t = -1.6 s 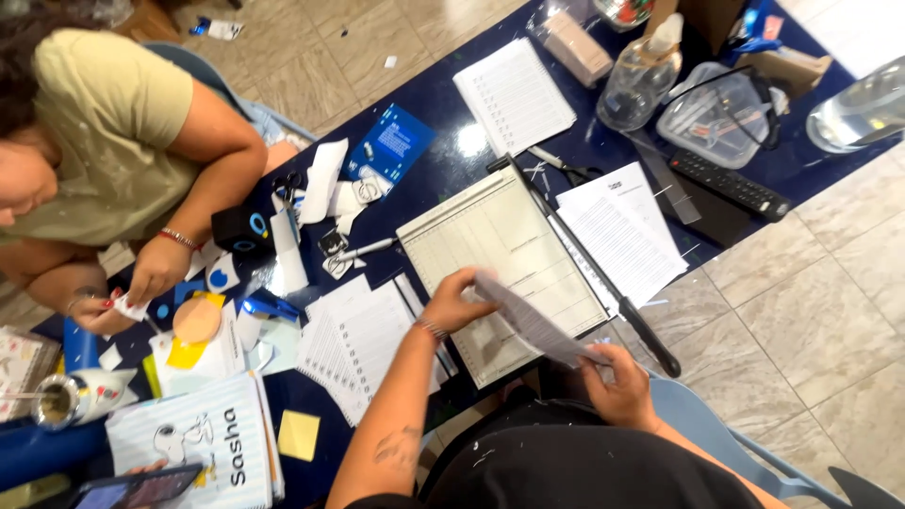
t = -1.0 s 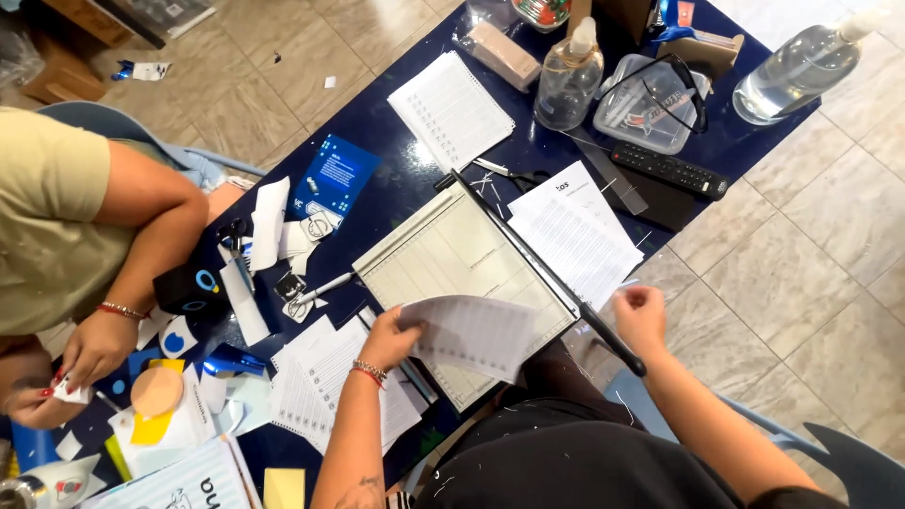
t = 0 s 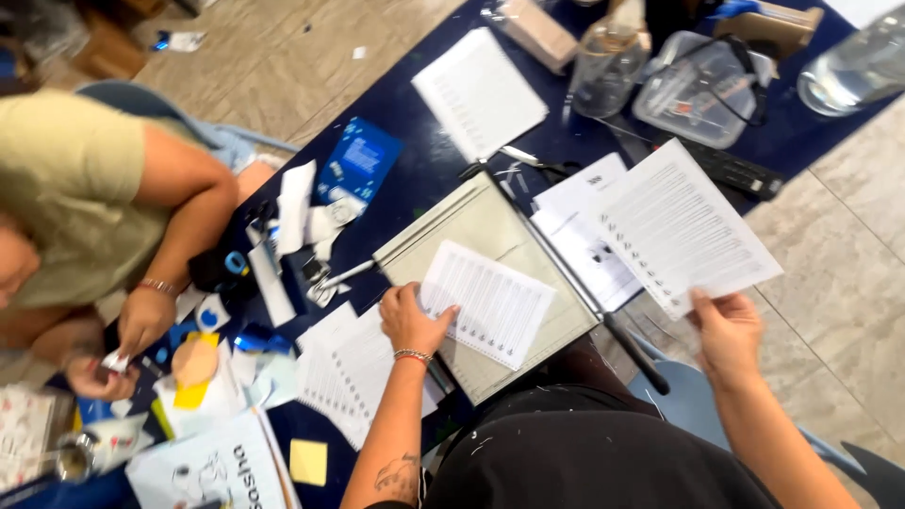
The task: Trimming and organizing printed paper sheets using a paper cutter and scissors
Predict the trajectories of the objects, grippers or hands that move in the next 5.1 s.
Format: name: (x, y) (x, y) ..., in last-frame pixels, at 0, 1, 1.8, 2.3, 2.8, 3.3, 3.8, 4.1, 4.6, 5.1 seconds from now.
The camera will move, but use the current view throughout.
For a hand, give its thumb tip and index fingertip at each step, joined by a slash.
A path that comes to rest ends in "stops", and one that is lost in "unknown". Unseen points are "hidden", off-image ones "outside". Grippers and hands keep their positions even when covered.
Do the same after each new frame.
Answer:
stack of hole-punched handwriting sheets: (488, 304) (489, 307) (483, 339) (472, 345) (478, 334) (486, 333) (486, 334) (490, 325) (474, 329) (472, 319)
hole-punched handwriting sheet: (686, 229) (608, 238) (579, 247) (458, 360) hidden hidden hidden hidden hidden hidden
left hand: (455, 310)/(418, 289) (469, 315)/(433, 267) (445, 298)/(455, 305) (418, 335)/(416, 333) (423, 353)/(397, 326) (443, 347)/(440, 336) (449, 345)/(446, 341) (445, 338)/(445, 330) (416, 355)/(403, 335) (436, 342)/(441, 320)
right hand: (695, 291)/(701, 281) (686, 290)/(698, 291) (664, 282)/(672, 275) (534, 346)/(527, 335) (523, 325)/(521, 320) (528, 331)/(525, 316) (517, 335)/(514, 328) (524, 328)/(523, 317) (507, 356)/(512, 319) (496, 363)/(502, 331)

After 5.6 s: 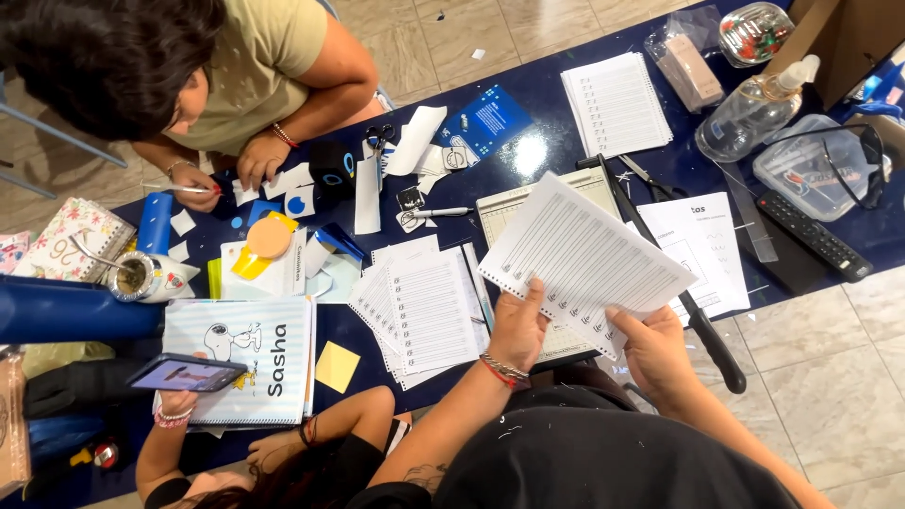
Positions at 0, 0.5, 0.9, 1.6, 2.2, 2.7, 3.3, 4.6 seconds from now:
stack of hole-punched handwriting sheets: (585, 264) (588, 266) (589, 260) (592, 255) (570, 271) (596, 260) (594, 241) (594, 236)
paper cutter's black blade arm: (682, 293) (682, 293) (682, 293) (663, 250) (717, 185) (728, 158) stops
left hand: (533, 291)/(545, 278) (556, 280)/(573, 273) (555, 281)/(571, 266) (558, 269)/(570, 265) (547, 270)/(548, 264) (569, 256)/(570, 259) (572, 234)/(572, 235) (624, 227)/(613, 190)
right hand: (602, 307)/(617, 283) (603, 323)/(608, 287) (603, 325)/(606, 291) (666, 309)/(680, 272) (860, 190)/(786, 182) (687, 166)/(663, 168) (637, 247)/(638, 242) (633, 242)/(634, 233)

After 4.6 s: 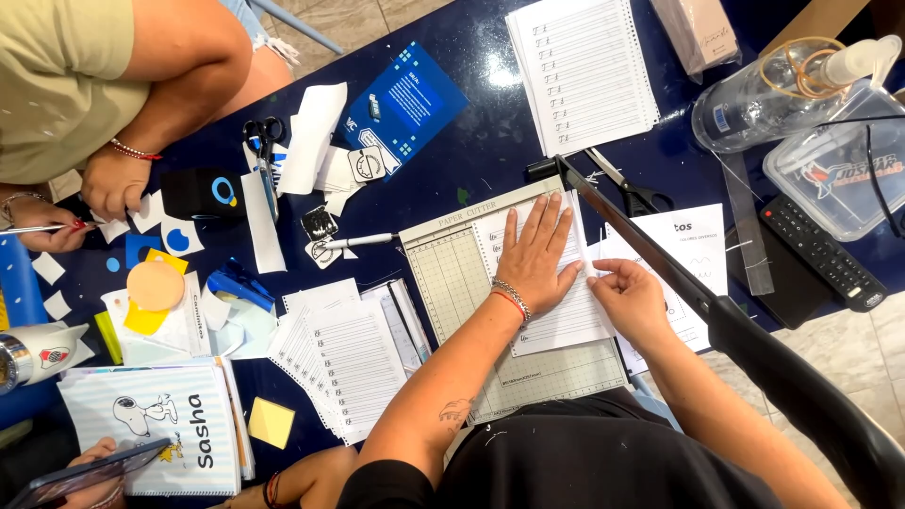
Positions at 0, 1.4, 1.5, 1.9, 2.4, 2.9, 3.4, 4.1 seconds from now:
paper cutter's black blade arm: (714, 314) (714, 314) (714, 314) (714, 314) (714, 314) (683, 369) (639, 354) (624, 319)
left hand: (581, 264)/(570, 211) (578, 265)/(567, 212) (578, 264)/(567, 211) (577, 264)/(567, 211) (589, 292)/(565, 211) (589, 303)/(566, 213) stops
right hand: (591, 284)/(594, 268) (608, 337)/(615, 318) (608, 335)/(616, 319) (606, 336)/(609, 321) (705, 334)/(728, 301) (745, 457)/(777, 432) (688, 486)/(692, 440) (658, 454)/(667, 416)

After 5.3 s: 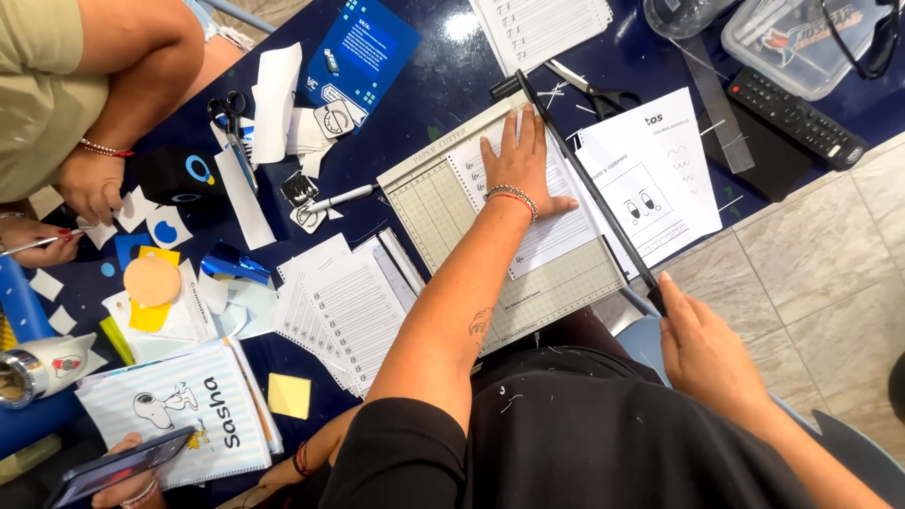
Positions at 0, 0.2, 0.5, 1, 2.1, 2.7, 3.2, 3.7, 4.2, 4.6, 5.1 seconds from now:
paper cutter's black blade arm: (598, 198) (596, 196) (637, 220) (635, 228) (592, 192) (589, 193) (584, 189) (589, 188) (584, 186) stops
right hand: (664, 325)/(665, 273) (655, 323)/(662, 276) (748, 296)/(713, 256) (583, 146)/(568, 134) (637, 308)/(637, 254) (631, 309)/(630, 254) (630, 308)/(628, 256) (642, 309)/(639, 253) (628, 314)/(634, 259) stops

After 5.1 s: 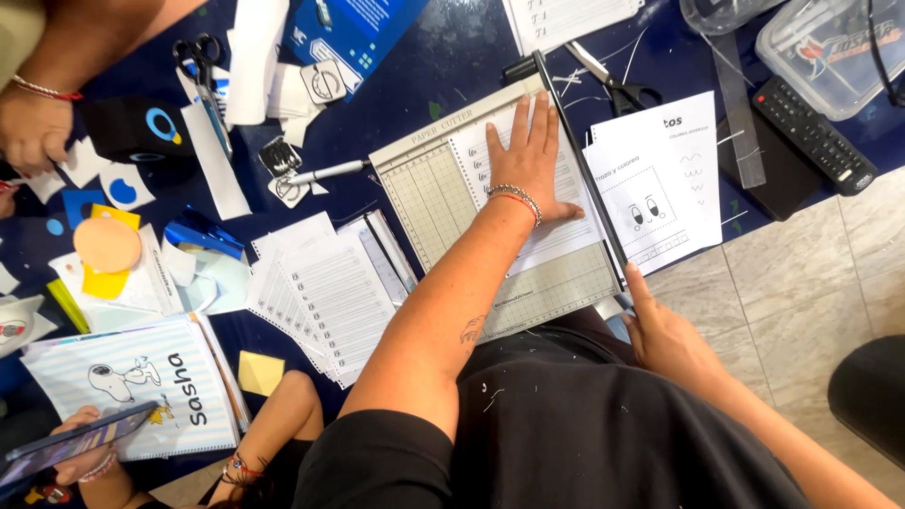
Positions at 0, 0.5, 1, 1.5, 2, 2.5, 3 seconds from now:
paper cutter's black blade arm: (593, 181) (614, 222) (595, 204) (588, 195) (581, 194) (580, 178) (571, 164)
left hand: (584, 220)/(553, 109) (581, 220)/(551, 112) (579, 223)/(548, 113) (581, 221)/(550, 111) (580, 220)/(550, 111) (589, 206)/(552, 112) (472, 183)/(432, 160)
right hand: (626, 323)/(634, 266) (653, 358)/(668, 299) (645, 343)/(650, 304) (638, 328)/(639, 297) (628, 321)/(629, 290) (565, 278)/(571, 244) (562, 273)/(566, 242)

